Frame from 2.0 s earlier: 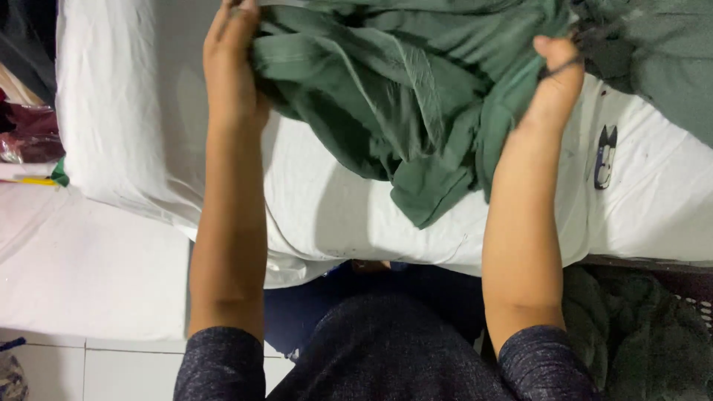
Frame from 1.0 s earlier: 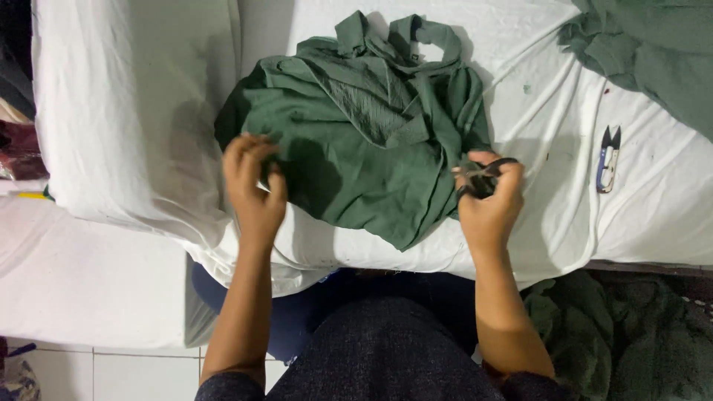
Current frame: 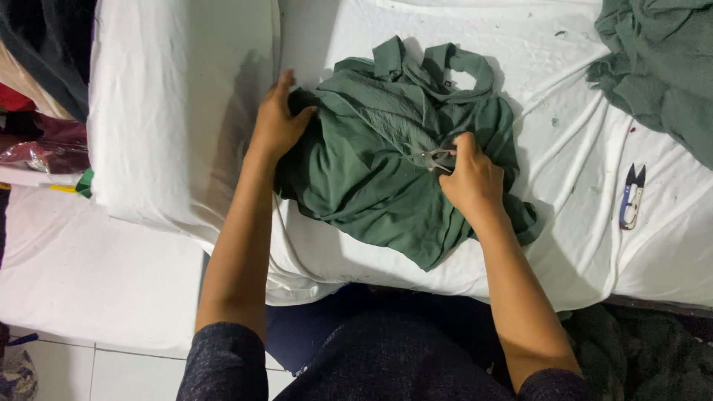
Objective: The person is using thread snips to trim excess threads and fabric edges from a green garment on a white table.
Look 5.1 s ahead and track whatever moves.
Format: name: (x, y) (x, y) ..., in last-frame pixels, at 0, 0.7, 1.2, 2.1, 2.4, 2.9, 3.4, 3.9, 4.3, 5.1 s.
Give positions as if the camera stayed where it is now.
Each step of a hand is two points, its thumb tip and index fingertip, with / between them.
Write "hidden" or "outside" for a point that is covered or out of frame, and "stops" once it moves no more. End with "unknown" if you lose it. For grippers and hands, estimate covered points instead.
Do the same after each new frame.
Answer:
green garment: (390, 156) (383, 145) (423, 129) (399, 144) (394, 147) (391, 140) (404, 72) (397, 135) (403, 162) (401, 155)
black-handled scissors: (443, 160) (484, 107) (364, 164) (451, 145) (537, 152) (468, 82) (625, 32) (446, 213) (536, 240) (406, 194)
left hand: (309, 111)/(293, 72) (296, 96)/(306, 101) (355, 145)/(361, 146) (308, 214)/(303, 170) (312, 192)/(277, 119) (322, 117)/(298, 113) (251, 82)/(212, 67) (301, 215)/(293, 200) (271, 212)/(268, 218) (320, 212)/(307, 188)
right hand: (446, 172)/(458, 149) (468, 117)/(488, 89) (353, 151)/(367, 145) (458, 161)/(467, 135) (497, 151)/(528, 138) (442, 97)/(473, 79) (503, 97)/(545, 41) (442, 222)/(470, 199) (515, 233)/(545, 235) (401, 196)/(413, 190)

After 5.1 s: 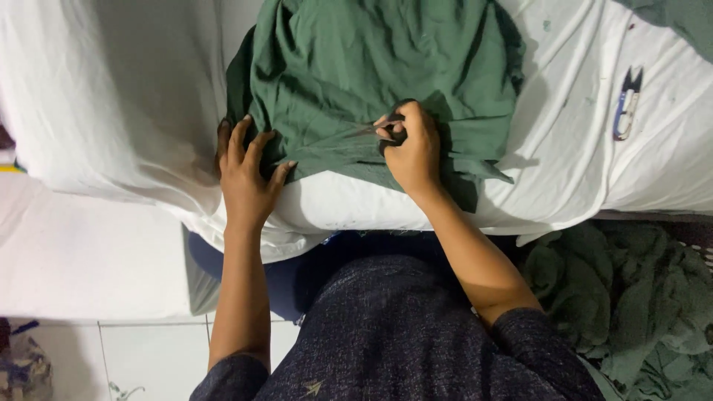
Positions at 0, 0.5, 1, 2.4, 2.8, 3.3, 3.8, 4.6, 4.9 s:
green garment: (373, 84) (381, 74) (391, 113) (293, 19) (369, 92) (373, 93) (371, 96) (368, 90) (373, 85)
black-handled scissors: (383, 128) (427, 187) (509, 161) hidden (568, 131) (444, 113) (437, 54) (434, 157) (409, 136)
left hand: (291, 160)/(271, 134) (266, 155)/(263, 149) (276, 161)/(266, 148) outside (228, 174)/(222, 162) (323, 164)/(313, 128) (325, 174)/(329, 168) (254, 127)/(237, 106) (242, 118)/(233, 109)
right hand: (378, 132)/(389, 122) (406, 184)/(429, 178) (471, 166)/(512, 154) outside (530, 132)/(560, 127) (435, 118)/(458, 104) (430, 71)/(442, 51) (412, 185)/(422, 148) (385, 150)/(415, 99)

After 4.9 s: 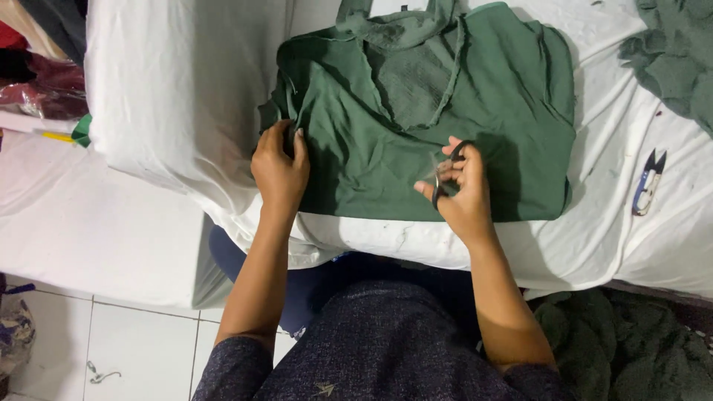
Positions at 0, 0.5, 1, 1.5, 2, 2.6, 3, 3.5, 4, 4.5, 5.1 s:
green garment: (418, 123) (422, 123) (424, 125) (426, 125) (423, 125) (425, 123) (419, 126) (426, 139) (431, 138) (429, 148) (415, 133)
black-handled scissors: (443, 175) (462, 170) (483, 187) (446, 204) (459, 197) (465, 197) (519, 173) (548, 186) (548, 125) (667, 139) (447, 184)
left hand: (295, 131)/(288, 121) (282, 84)/(280, 72) (271, 86)/(273, 89) (295, 101)/(295, 99) (280, 84)/(278, 89) (329, 192)/(326, 197) (317, 154)/(303, 132) (326, 212)/(327, 206) (316, 149)/(310, 131) (271, 137)/(275, 125) (328, 160)/(331, 131)
right hand: (419, 183)/(455, 143) (449, 166)/(469, 163) (456, 182)/(483, 179) (421, 217)/(443, 189) (435, 199)/(458, 176) (440, 198)/(466, 182) (489, 170)/(528, 172) (536, 175)/(561, 183) (530, 127)/(561, 123) (619, 134)/(641, 135) (433, 190)/(458, 164)

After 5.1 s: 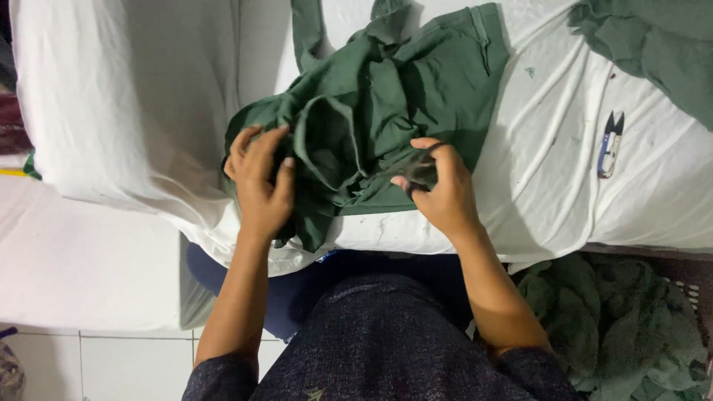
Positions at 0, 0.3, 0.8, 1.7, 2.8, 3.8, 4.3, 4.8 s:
green garment: (373, 123) (362, 125) (369, 127) (371, 123) (366, 130) (364, 129) (374, 127) (391, 145)
black-handled scissors: (412, 169) (413, 160) (437, 148) (478, 106) (476, 181) (406, 161) (418, 150) (450, 120)
left hand: (289, 160)/(286, 130) (371, 208)/(388, 189) (292, 129)/(282, 117) (384, 183)/(381, 160) (364, 192)/(371, 183) (280, 151)/(254, 119) (390, 215)/(394, 219) (366, 192)/(329, 128)
right hand: (399, 177)/(419, 148) (392, 159)/(417, 138) (426, 150)/(447, 144) (456, 107)/(477, 99) (440, 189)/(462, 174) (400, 168)/(410, 153) (381, 163)/(412, 148) (422, 135)/(455, 108)

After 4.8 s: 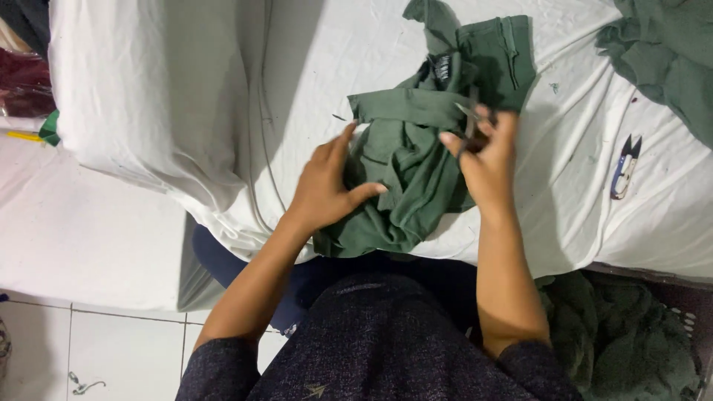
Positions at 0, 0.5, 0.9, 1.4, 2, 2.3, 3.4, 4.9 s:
green garment: (412, 145) (440, 44) (422, 74) (420, 80) (417, 82) (439, 99) (414, 113) (420, 133)
black-handled scissors: (474, 125) (435, 173) (406, 209) (431, 173) (491, 104) (662, 113) (469, 110) (576, 92)
left hand: (385, 188)/(355, 121) (355, 24)/(376, 4) (394, 163)/(377, 130) (324, 186)/(334, 182) (344, 161)/(351, 152) (217, 144)/(225, 155) (387, 118)/(364, 44) (351, 93)/(360, 57)

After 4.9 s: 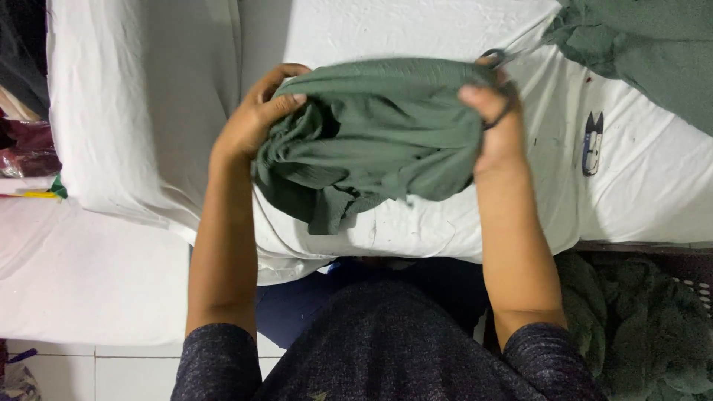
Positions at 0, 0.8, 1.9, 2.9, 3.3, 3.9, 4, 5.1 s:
green garment: (373, 134) (363, 134) (374, 88) (368, 117) (380, 99) (386, 122) (379, 117) (373, 120)
black-handled scissors: (504, 76) (406, 106) (547, 21) (428, 72) (509, 24) (469, 96) (479, 108) (462, 139)
left hand: (302, 107)/(311, 77) (343, 104)/(344, 99) outside (300, 53)/(305, 65) outside/(294, 44) (343, 93)/(335, 96) (368, 149)/(361, 144) (361, 157)/(359, 157)
right hand: (461, 95)/(463, 72) (401, 113)/(417, 86) outside (421, 90)/(433, 73) outside (434, 103)/(451, 105) (436, 105)/(455, 106) (425, 142)/(446, 134)

